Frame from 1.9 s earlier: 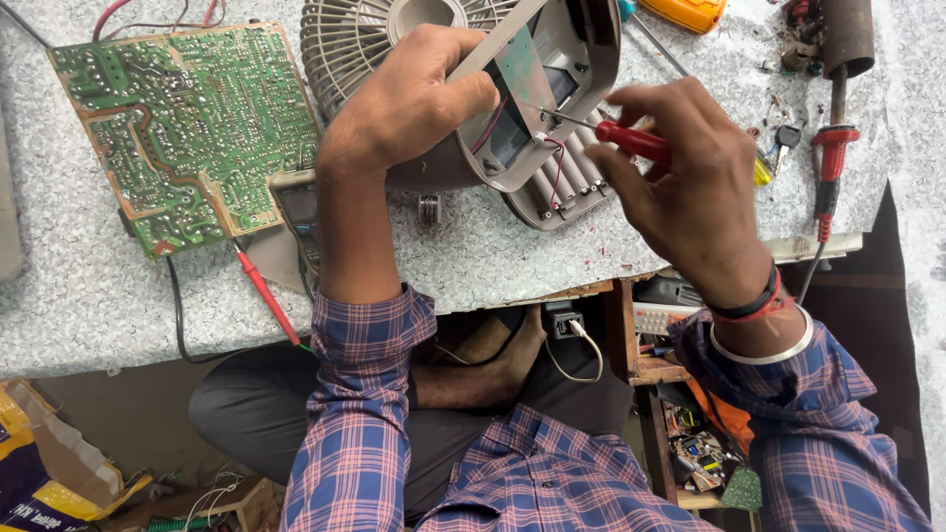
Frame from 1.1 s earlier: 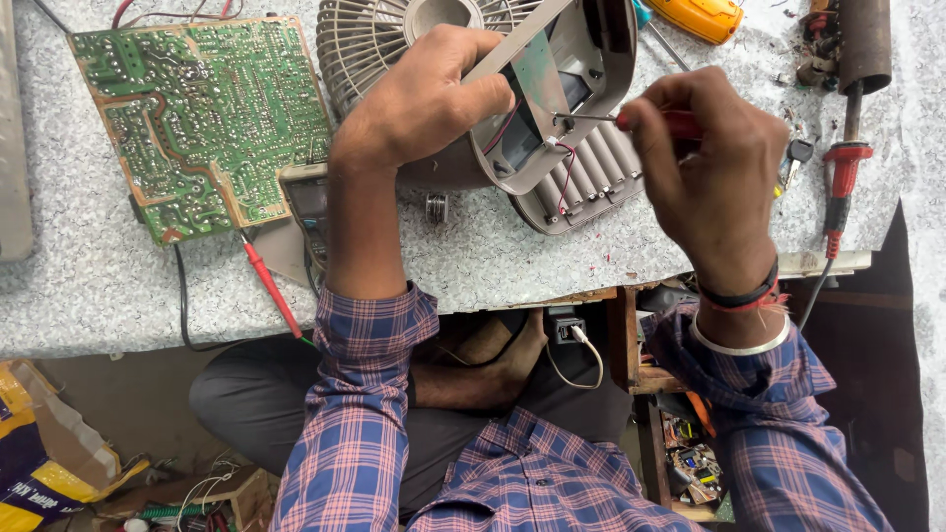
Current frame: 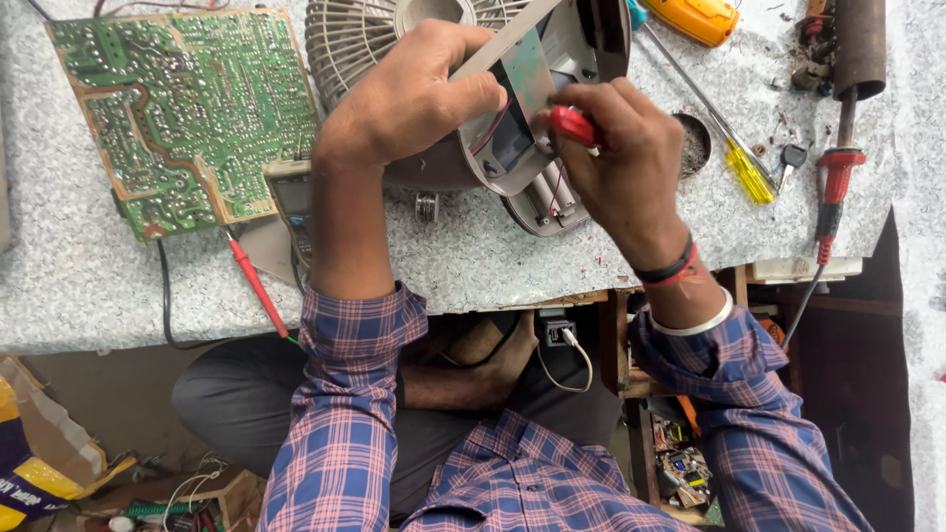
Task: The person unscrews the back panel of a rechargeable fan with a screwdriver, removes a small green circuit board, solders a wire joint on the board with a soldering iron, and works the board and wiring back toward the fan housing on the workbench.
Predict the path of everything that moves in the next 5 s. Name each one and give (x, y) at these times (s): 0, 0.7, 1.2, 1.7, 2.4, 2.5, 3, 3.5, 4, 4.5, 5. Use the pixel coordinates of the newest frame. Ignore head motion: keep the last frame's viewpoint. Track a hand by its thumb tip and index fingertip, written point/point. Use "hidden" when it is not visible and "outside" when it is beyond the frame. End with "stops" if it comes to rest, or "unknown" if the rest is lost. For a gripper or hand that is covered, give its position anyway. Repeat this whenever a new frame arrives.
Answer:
beige rechargeable fan: (473, 74) (469, 77) (467, 79) (472, 77) (473, 83) (475, 86) (479, 91) (471, 95) (456, 159) stops
red-handled screwdriver: (569, 124) (685, 72) (667, 76) (569, 130) (612, 127) (626, 139) (614, 251) (655, 206) (599, 220) (613, 240) (618, 240)
small green circuit board: (528, 77) (528, 77) (528, 77) (533, 84) (584, 76) (596, 98) (582, 213) (551, 233) (505, 226) (508, 239) (503, 239)
left hand: (493, 98)/(510, 84) (489, 97)/(506, 77) (485, 104)/(497, 87) (494, 98)/(507, 80) (503, 97)/(510, 82) (502, 103)/(506, 87) (504, 93)/(507, 66) (504, 78)/(476, 62) (518, 240)/(507, 213) (516, 238)/(510, 255) (509, 239)/(526, 246)
right hand: (548, 115)/(560, 105) (663, 85)/(672, 83) (643, 76)/(655, 95) (517, 123)/(550, 67) (552, 125)/(584, 83) (558, 132)/(595, 90) (575, 220)/(598, 198) (616, 183)/(615, 149) (541, 221)/(545, 205) (559, 236)/(562, 249) (570, 239)/(560, 256)

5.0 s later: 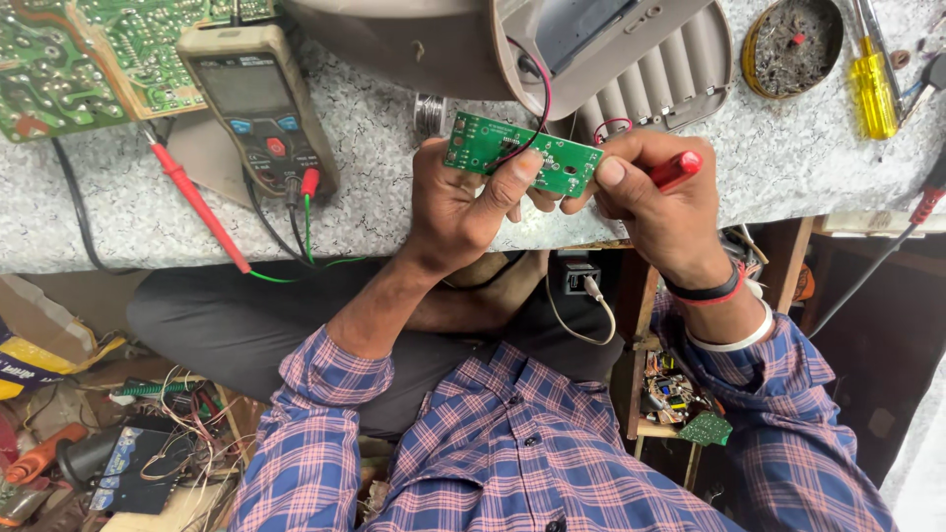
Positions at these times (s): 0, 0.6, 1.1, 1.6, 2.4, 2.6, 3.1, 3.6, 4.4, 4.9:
red-handled screwdriver: (673, 171) (674, 184) (677, 166) (659, 101) (732, 88) (740, 93) (756, 119) stops
small green circuit board: (522, 154) (531, 153) (532, 130) (479, 93) (479, 88) (498, 103) (520, 136) (517, 171) (545, 182) (555, 170)
left hand: (534, 160)/(552, 169) (546, 159)/(559, 165) (544, 138)/(559, 147) (517, 95)/(519, 80) (510, 92)/(509, 83) (525, 107)/(528, 105) (550, 139)/(563, 143) (547, 173)/(557, 174) (589, 216)/(586, 150) (590, 210)/(583, 141)
right hand: (608, 162)/(589, 180) (592, 175)/(595, 169) (592, 161)/(595, 148) (601, 87)/(603, 71) (724, 87)/(739, 75) (744, 92)/(760, 77) (644, 136)/(647, 93) (599, 167)/(600, 150) (631, 161)/(630, 145) (624, 167)/(631, 141)

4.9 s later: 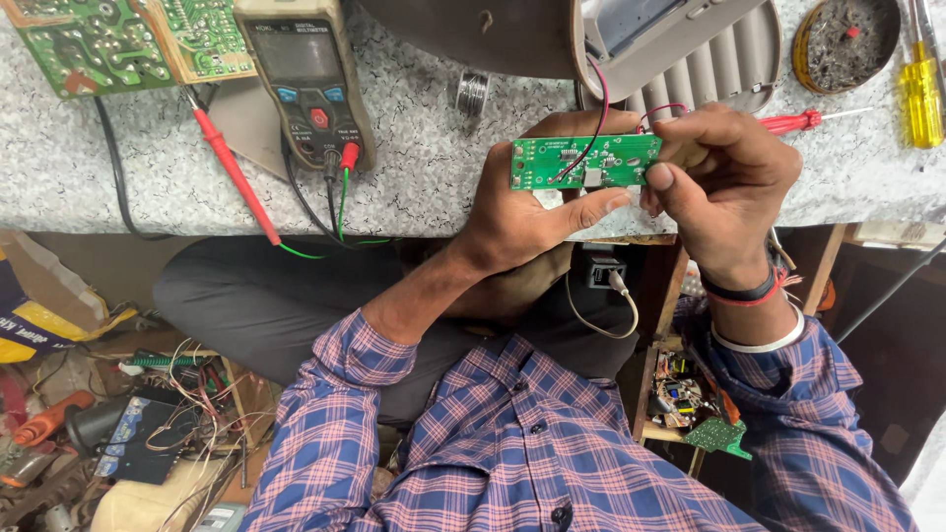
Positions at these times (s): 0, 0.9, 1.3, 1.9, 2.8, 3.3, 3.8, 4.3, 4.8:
small green circuit board: (585, 163) (574, 162) (569, 158) (573, 158) (596, 144) (596, 140) (617, 144) (623, 157) (627, 150)
left hand: (620, 204)/(619, 134) (607, 198)/(609, 129) (603, 195)/(606, 128) (607, 194)/(609, 124) (590, 178)/(594, 128) (560, 154)/(556, 139) (557, 157)/(585, 119) (546, 168)/(593, 117) (564, 152)/(594, 131)
right hand: (656, 164)/(666, 137) (644, 163)/(653, 129) (640, 160)/(646, 126) (647, 157)/(654, 127) (661, 145)/(683, 119) (656, 134)/(686, 129) (678, 144)/(705, 108) (706, 137)/(710, 109) (701, 130)/(708, 106)

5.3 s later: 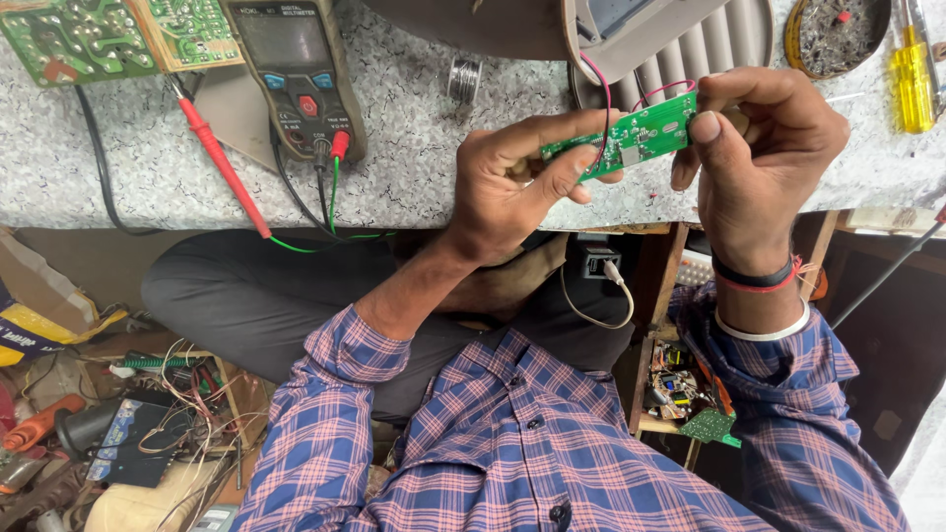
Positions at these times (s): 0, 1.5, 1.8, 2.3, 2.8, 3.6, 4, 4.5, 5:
small green circuit board: (621, 137) (587, 147) (566, 150) (502, 135) (486, 117) (493, 99) (506, 94) (512, 106) (526, 133)
red and black soldering iron: outside outside outside outside outside outside (944, 99) outside (810, 177)
left hand: (590, 158)/(606, 117) (579, 183)/(578, 115) (569, 181)/(582, 119) (536, 157)/(543, 96) (526, 142)/(526, 80) (533, 124)/(532, 60) (545, 119)/(546, 56) (551, 131)/(556, 67) (571, 160)/(573, 90)
right hand: (707, 113)/(710, 90) (673, 135)/(673, 118) (650, 132)/(648, 111) (599, 134)/(605, 107) outside outside (900, 103)/(918, 75) outside/(938, 124) (845, 177)/(817, 167)

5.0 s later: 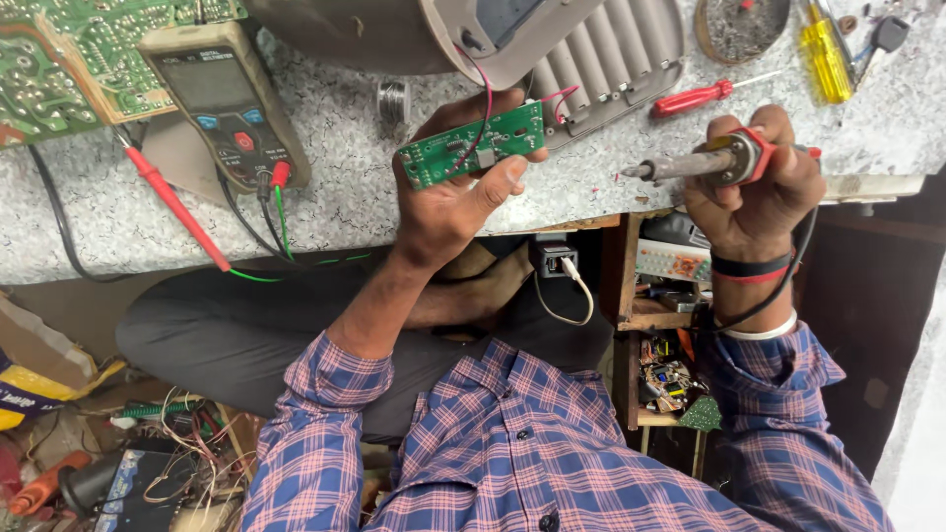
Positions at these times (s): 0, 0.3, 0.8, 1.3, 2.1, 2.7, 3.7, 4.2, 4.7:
red and black soldering iron: (746, 157) (769, 148) (817, 133) (720, 168) (709, 163) (706, 162) (704, 164) (706, 163) (718, 160)
right hand: (791, 153)/(763, 147) (830, 154)/(788, 152) (806, 173)/(828, 145) (741, 214)/(775, 195) (732, 201)/(755, 184) stops

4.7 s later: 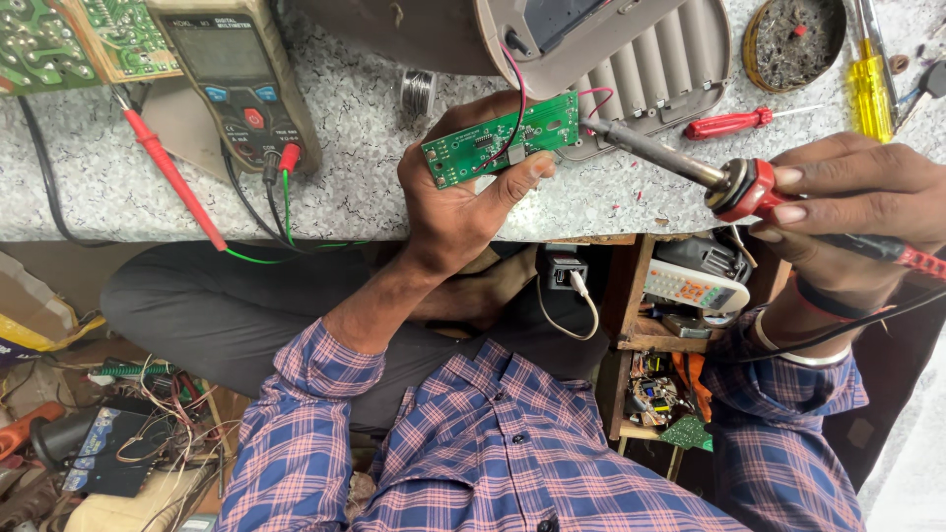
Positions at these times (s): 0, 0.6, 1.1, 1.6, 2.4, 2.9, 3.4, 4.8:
red and black soldering iron: (746, 191) (736, 189) (743, 187) (745, 187) (738, 183) (753, 173) (745, 176) (723, 183)
right hand: (754, 225)/(776, 212) (756, 223)/(773, 209) (759, 222)/(777, 210) (752, 220)/(777, 206) (749, 215)/(775, 201) (758, 205)/(782, 199) (758, 216)/(789, 195) (733, 220)/(756, 202)

